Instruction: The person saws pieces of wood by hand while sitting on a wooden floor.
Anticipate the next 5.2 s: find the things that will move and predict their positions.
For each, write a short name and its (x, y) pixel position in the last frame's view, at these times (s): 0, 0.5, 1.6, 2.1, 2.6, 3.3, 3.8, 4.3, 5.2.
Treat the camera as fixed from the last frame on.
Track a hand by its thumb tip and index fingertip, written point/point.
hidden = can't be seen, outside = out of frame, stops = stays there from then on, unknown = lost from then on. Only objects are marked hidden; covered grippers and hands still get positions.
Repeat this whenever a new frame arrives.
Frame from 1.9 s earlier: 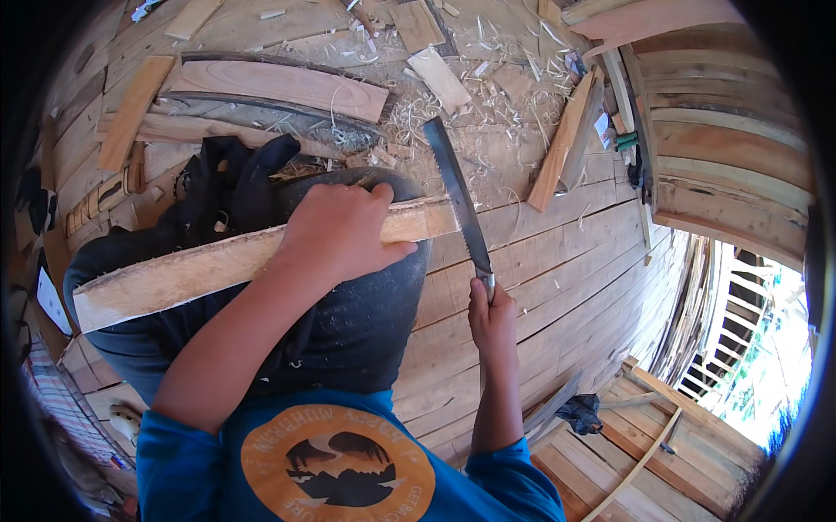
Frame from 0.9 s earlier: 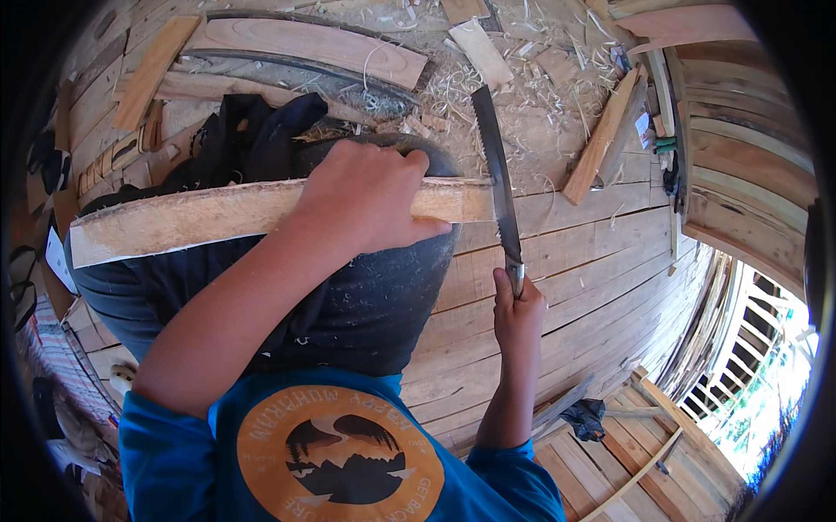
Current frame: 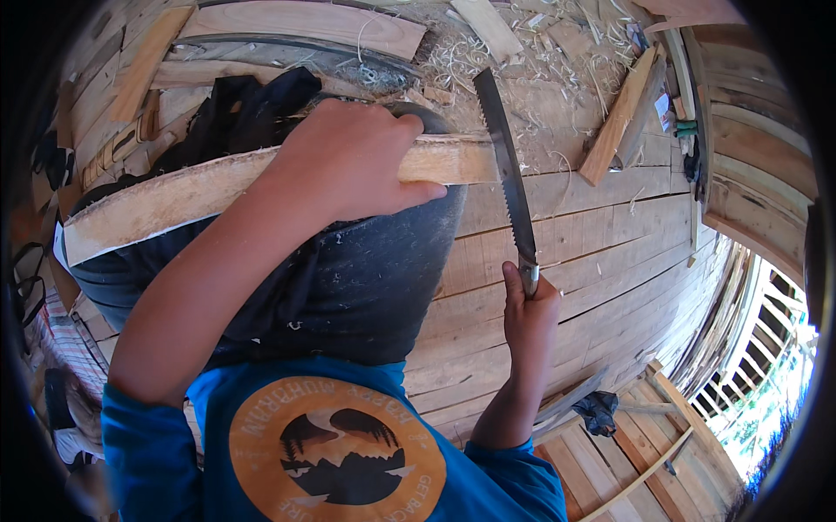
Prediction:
hand saw with wooden handle: (520, 222) (512, 194) (517, 182) (538, 244) (514, 145) (514, 154) (529, 206) (552, 240) (527, 173)
right hand: (505, 266)/(510, 286) (503, 248)/(511, 269) (513, 235)/(526, 259) (526, 293)/(538, 319) (504, 202)/(518, 231) (507, 212)/(522, 243) (518, 259)/(534, 288) (541, 290)/(552, 315) (521, 233)/(538, 265)

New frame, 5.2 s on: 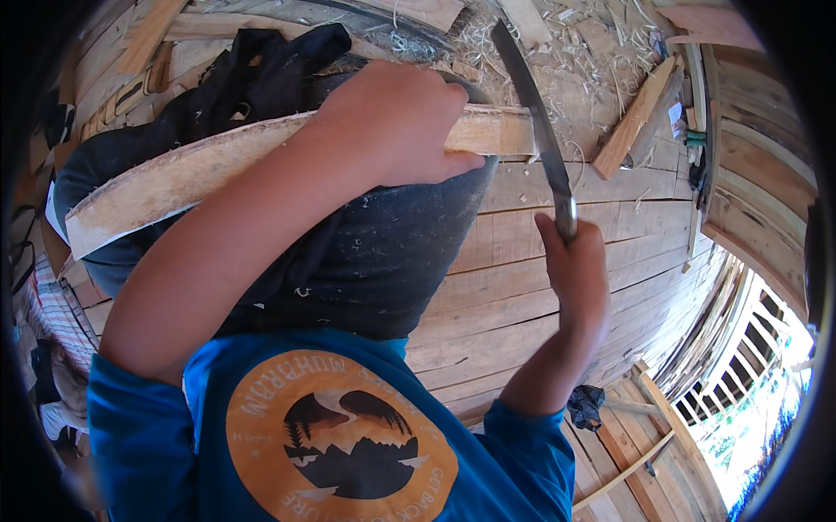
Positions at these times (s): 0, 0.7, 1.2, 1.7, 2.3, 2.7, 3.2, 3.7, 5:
hand saw with wooden handle: (551, 157) (560, 160) (555, 161) (575, 205) (558, 174) (586, 227) (588, 219) (571, 186) (573, 199)
right hand: (541, 215)/(554, 248) (555, 222)/(570, 256) (554, 224)/(570, 255) (567, 266)/(584, 298) (556, 236)/(572, 268) (578, 289)/(591, 319) (576, 277)/(587, 307) (562, 249)/(574, 278) (563, 251)/(576, 282)

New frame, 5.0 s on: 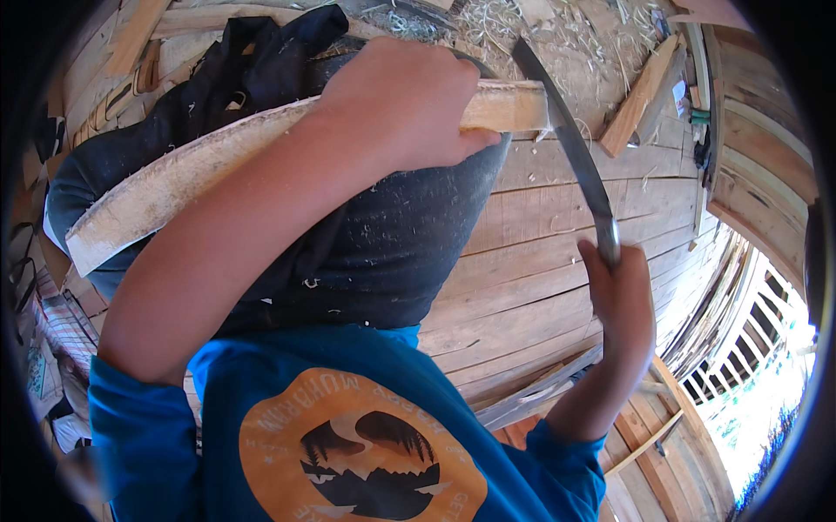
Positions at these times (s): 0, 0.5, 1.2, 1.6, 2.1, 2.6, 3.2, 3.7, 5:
long pale wooden plank: (281, 120) (277, 118) (279, 115) (286, 144) (286, 153) (290, 151) (289, 137) (292, 108) (297, 79)
hand saw with wooden handle: (588, 179) (593, 184) (565, 115) (571, 149) (576, 165) (561, 150) (556, 144) (552, 167) (547, 157)
left hand: (480, 132)/(439, 87) (483, 133)/(438, 89) (487, 135)/(448, 87) (489, 156)/(443, 106) (493, 170)/(448, 114) (482, 164)/(444, 106) (481, 148)/(441, 98) (475, 143)/(435, 91) (475, 134)/(433, 73)
right hand: (579, 232)/(592, 263) (581, 243)/(592, 277) (567, 189)/(584, 219) (566, 215)/(578, 247) (562, 231)/(574, 264) (538, 199)/(531, 225) (551, 207)/(548, 214) (548, 227)/(547, 239) (530, 228)/(527, 239)

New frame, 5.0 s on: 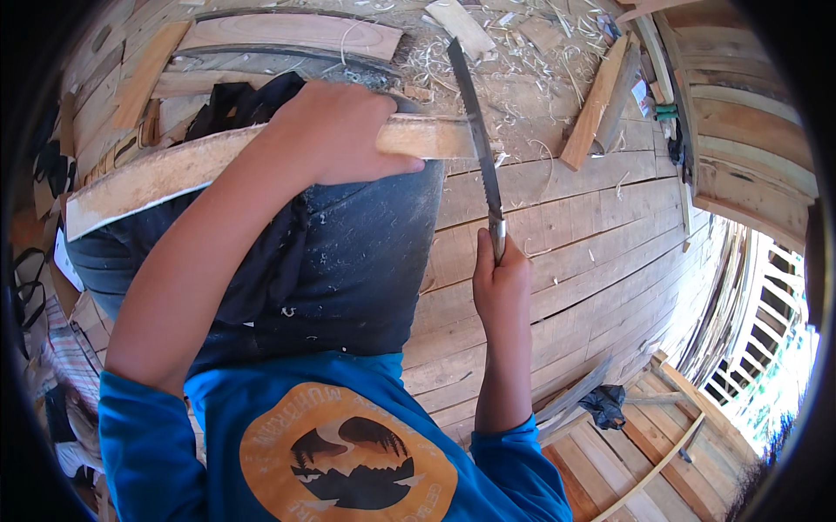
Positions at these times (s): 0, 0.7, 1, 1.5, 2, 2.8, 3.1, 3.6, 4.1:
long pale wooden plank: (259, 144) (257, 143) (268, 146) (263, 157) (290, 145) (346, 148) (351, 156) (358, 167) (241, 176)
hand saw with wooden handle: (489, 177) (494, 238) (485, 213) (469, 221) (442, 216) (424, 216) (426, 213) (443, 219) (449, 224)
left hand: (405, 168)/(367, 123) (401, 170)/(362, 123) (399, 177)/(362, 127) (394, 192)/(356, 136) (387, 184)/(352, 121) (368, 186)/(341, 112) (374, 192)/(347, 122) (384, 203)/(341, 149) (384, 206)/(340, 149)
right hand: (483, 246)/(484, 258) (481, 297)/(481, 305) (476, 277)/(480, 289) (464, 290)/(470, 304) (444, 259)/(450, 269) (420, 258)/(426, 259) (422, 260)/(418, 267) (459, 256)/(437, 265) (459, 261)/(446, 280)

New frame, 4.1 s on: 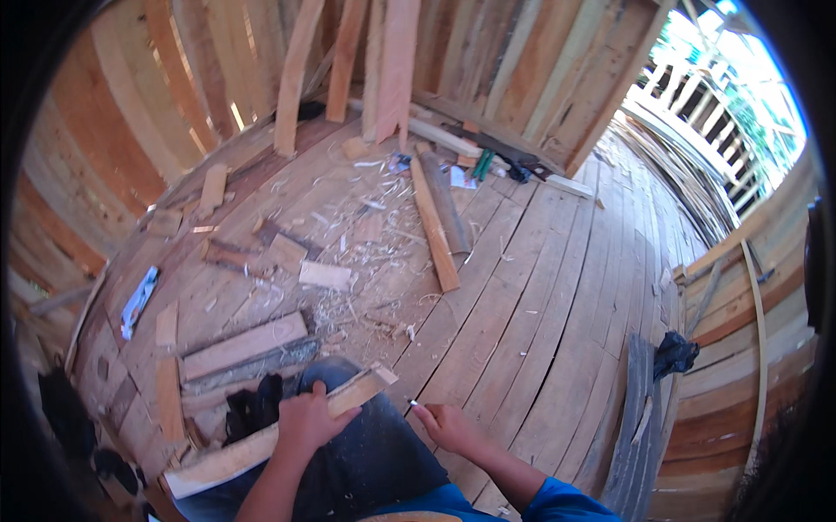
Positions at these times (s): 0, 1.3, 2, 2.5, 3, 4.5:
long pale wooden plank: (277, 437) (285, 427) (286, 421) (288, 419) (287, 419) (132, 344)
hand saw with wooden handle: (400, 395) (399, 384) (432, 409) (421, 404) (412, 394) (375, 374)
left hand: (356, 412)/(316, 399) (364, 411)/(322, 396) (362, 407)/(321, 393) (356, 402)/(317, 387) (356, 398)/(316, 386) (145, 337)/(136, 317)
right hand: (418, 409)/(429, 423) (427, 416)/(440, 431) (452, 445)/(461, 455) (446, 438)/(459, 450) (438, 428)/(450, 441) (382, 419)/(399, 424)

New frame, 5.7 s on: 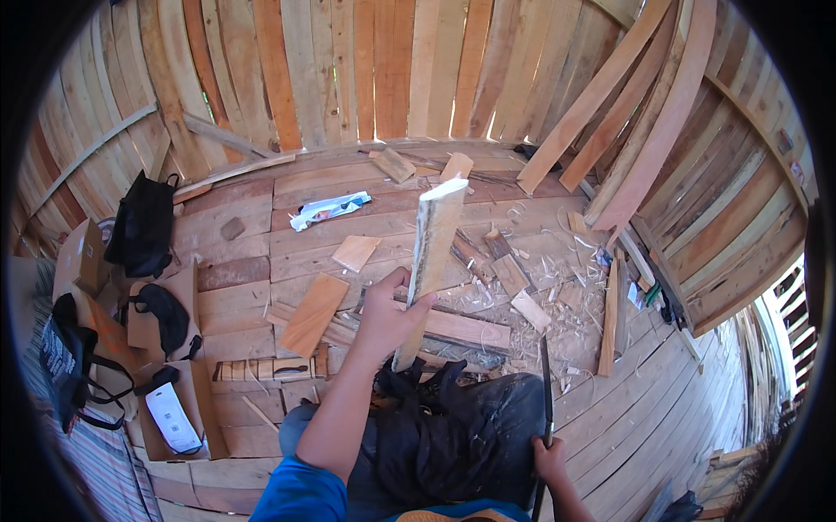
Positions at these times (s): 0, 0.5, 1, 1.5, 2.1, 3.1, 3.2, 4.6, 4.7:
long pale wooden plank: (421, 281) (424, 286) (462, 301) (482, 325) (552, 297) (474, 471) (475, 469) (475, 474) (481, 471)
hand saw with wooden handle: (547, 408) (546, 406) (571, 358) (582, 278) (608, 337) (531, 440) (528, 441) (521, 438) (524, 435)
left hand: (430, 299)/(422, 283) (432, 299)/(427, 280) (462, 329)/(457, 316) (478, 345)/(472, 327) (532, 348)/(505, 323) (473, 483)/(469, 464) (473, 481)/(469, 463) (475, 483)/(475, 465) (480, 480)/(482, 461)
right hand: (535, 438)/(535, 451) (534, 437)/(535, 453) (567, 406)/(557, 416) (555, 369)/(576, 363) (607, 379)/(567, 400) (553, 452)/(551, 460) (552, 454)/(550, 461) (548, 441)/(551, 448) (550, 440)/(553, 447)

